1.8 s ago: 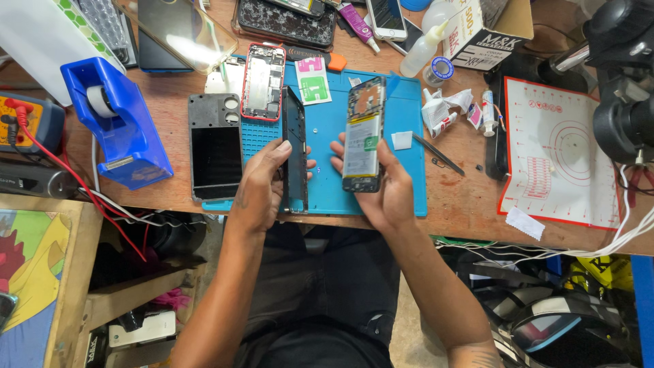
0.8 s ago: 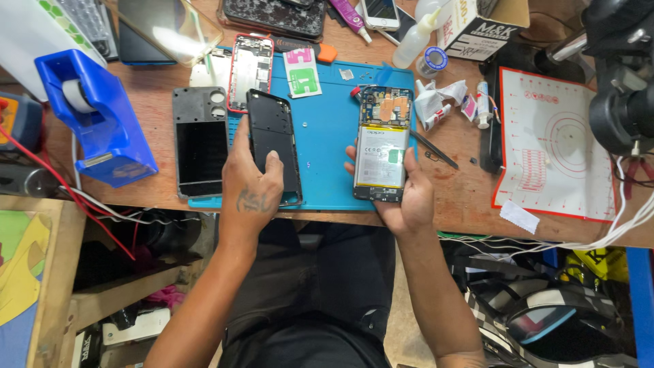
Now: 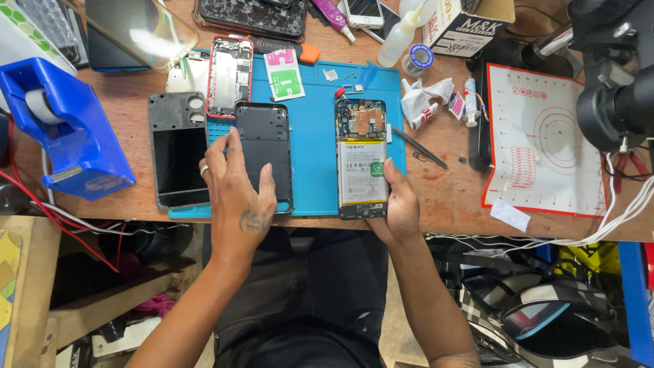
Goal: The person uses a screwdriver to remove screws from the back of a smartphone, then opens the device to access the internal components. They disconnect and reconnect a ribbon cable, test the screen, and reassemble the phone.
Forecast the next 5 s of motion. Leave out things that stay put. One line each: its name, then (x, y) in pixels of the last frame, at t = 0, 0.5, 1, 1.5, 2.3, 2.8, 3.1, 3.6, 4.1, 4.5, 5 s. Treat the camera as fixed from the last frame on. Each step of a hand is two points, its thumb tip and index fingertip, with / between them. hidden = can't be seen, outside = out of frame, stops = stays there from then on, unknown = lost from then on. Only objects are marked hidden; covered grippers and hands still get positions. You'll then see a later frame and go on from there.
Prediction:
opened Oppo smartphone with exposed battery: (362, 158) (358, 162) (361, 163) (364, 164) (366, 169) (367, 172) (365, 172) (364, 175) (366, 174) (368, 175) (371, 178)
left hand: (268, 170)/(231, 132) (323, 182)/(302, 137) (344, 165)/(353, 150) (344, 169)/(354, 152) (350, 175)/(355, 155) (351, 176)/(355, 158) (348, 174)/(356, 159) (349, 174)/(360, 163) (351, 176)/(359, 161) (351, 178)/(360, 162) (350, 178)/(361, 165)
right hand: (392, 161)/(363, 151) (387, 166)/(360, 157) (387, 174)/(364, 159) (382, 181)/(371, 163) (381, 179)/(375, 164) (379, 184)/(377, 166) (378, 187)/(374, 167) (379, 188)/(376, 168) (380, 188)/(377, 167) (381, 188)/(377, 170) (383, 201)/(381, 176)

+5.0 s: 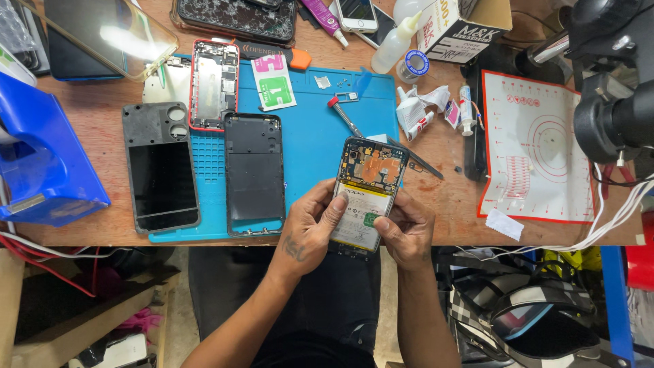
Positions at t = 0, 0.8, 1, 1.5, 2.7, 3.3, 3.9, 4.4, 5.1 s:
right hand: (379, 219)/(376, 191) (380, 210)/(377, 184) (380, 209)/(377, 183) (380, 210)/(377, 184) (379, 206)/(377, 184) (379, 214)/(378, 184) (386, 211)/(378, 185) (383, 207)/(376, 184) (377, 155)/(383, 141)

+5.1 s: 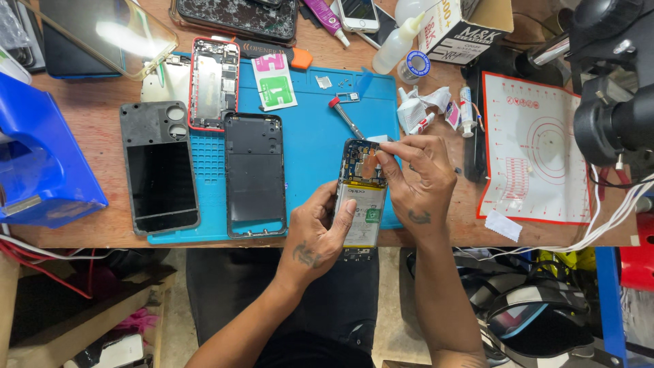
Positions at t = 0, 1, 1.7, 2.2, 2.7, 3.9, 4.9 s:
opened Oppo smartphone with exposed battery: (361, 198) (372, 212) (370, 212) (368, 206) (357, 198) (348, 189) (348, 190)
left hand: (355, 202)/(355, 184) (356, 210)/(363, 198) (356, 210)/(363, 198) (354, 208)/(360, 196) (346, 197)/(350, 183) (338, 196)/(340, 180) (339, 197)/(339, 178)
right hand: (378, 155)/(385, 141) (394, 106)/(396, 110) (338, 117)/(334, 112) (360, 97)/(355, 86) (363, 117)/(366, 104) (373, 137)/(375, 124) (374, 139)/(377, 122)

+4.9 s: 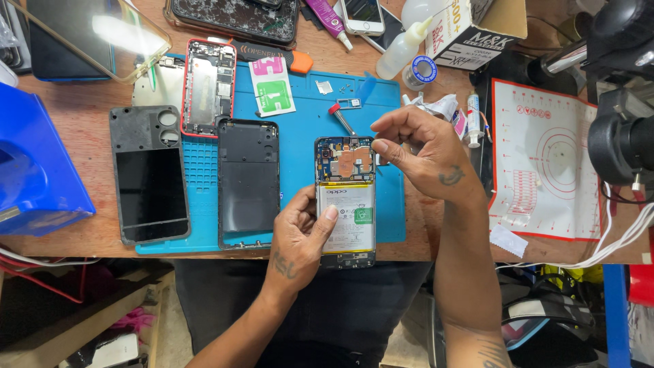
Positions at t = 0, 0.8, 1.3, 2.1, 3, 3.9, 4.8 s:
right hand: (374, 148)/(378, 131) (368, 148)/(370, 131) (371, 157)/(375, 149) (369, 157)/(373, 149) (371, 156)/(375, 147) stops

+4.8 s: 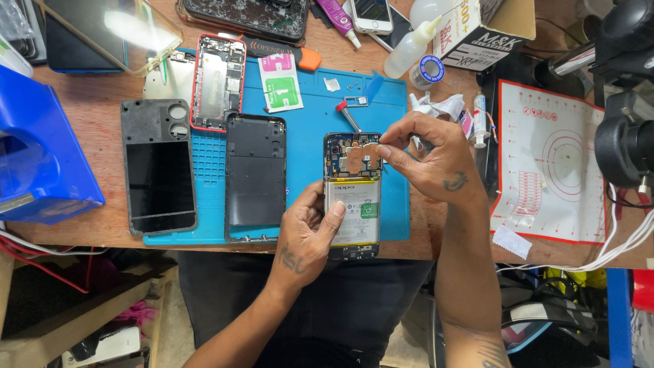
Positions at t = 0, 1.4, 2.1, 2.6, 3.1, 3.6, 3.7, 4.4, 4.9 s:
right hand: (379, 153)/(385, 143) (379, 152)/(385, 143) (386, 142)/(392, 131) (384, 150)/(386, 131) stops

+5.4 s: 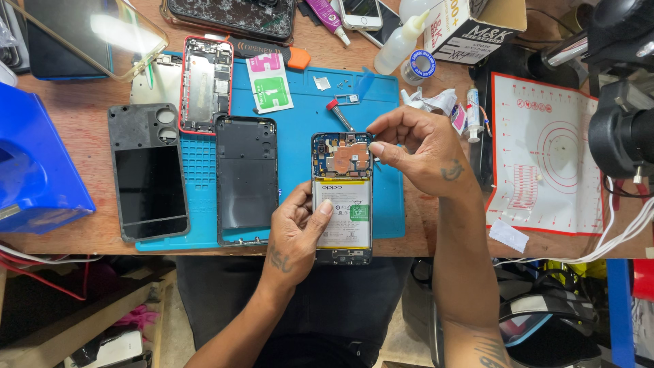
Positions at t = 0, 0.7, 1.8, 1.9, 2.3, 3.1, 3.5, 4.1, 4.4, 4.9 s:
opened Oppo smartphone with exposed battery: (342, 197) (342, 197) (334, 186) (332, 184) (345, 180) (344, 183) (347, 188) (349, 192) (349, 194) (350, 197)
left hand: (330, 204)/(334, 183) (331, 202)/(335, 184) (325, 196)/(325, 172) (325, 196)/(325, 171) (352, 217)/(340, 169) (361, 220)/(350, 173) (365, 228)/(348, 174) (362, 233)/(347, 172) (363, 235)/(348, 174) (347, 232)/(349, 175)
right hand: (373, 149)/(372, 131) (373, 149)/(372, 132) (340, 240)/(371, 185) (325, 257)/(361, 194) (349, 235)/(362, 184) (365, 251)/(358, 193) (381, 196)/(377, 187) (371, 196)/(371, 190) (369, 199)/(369, 192) (366, 204)/(367, 193)

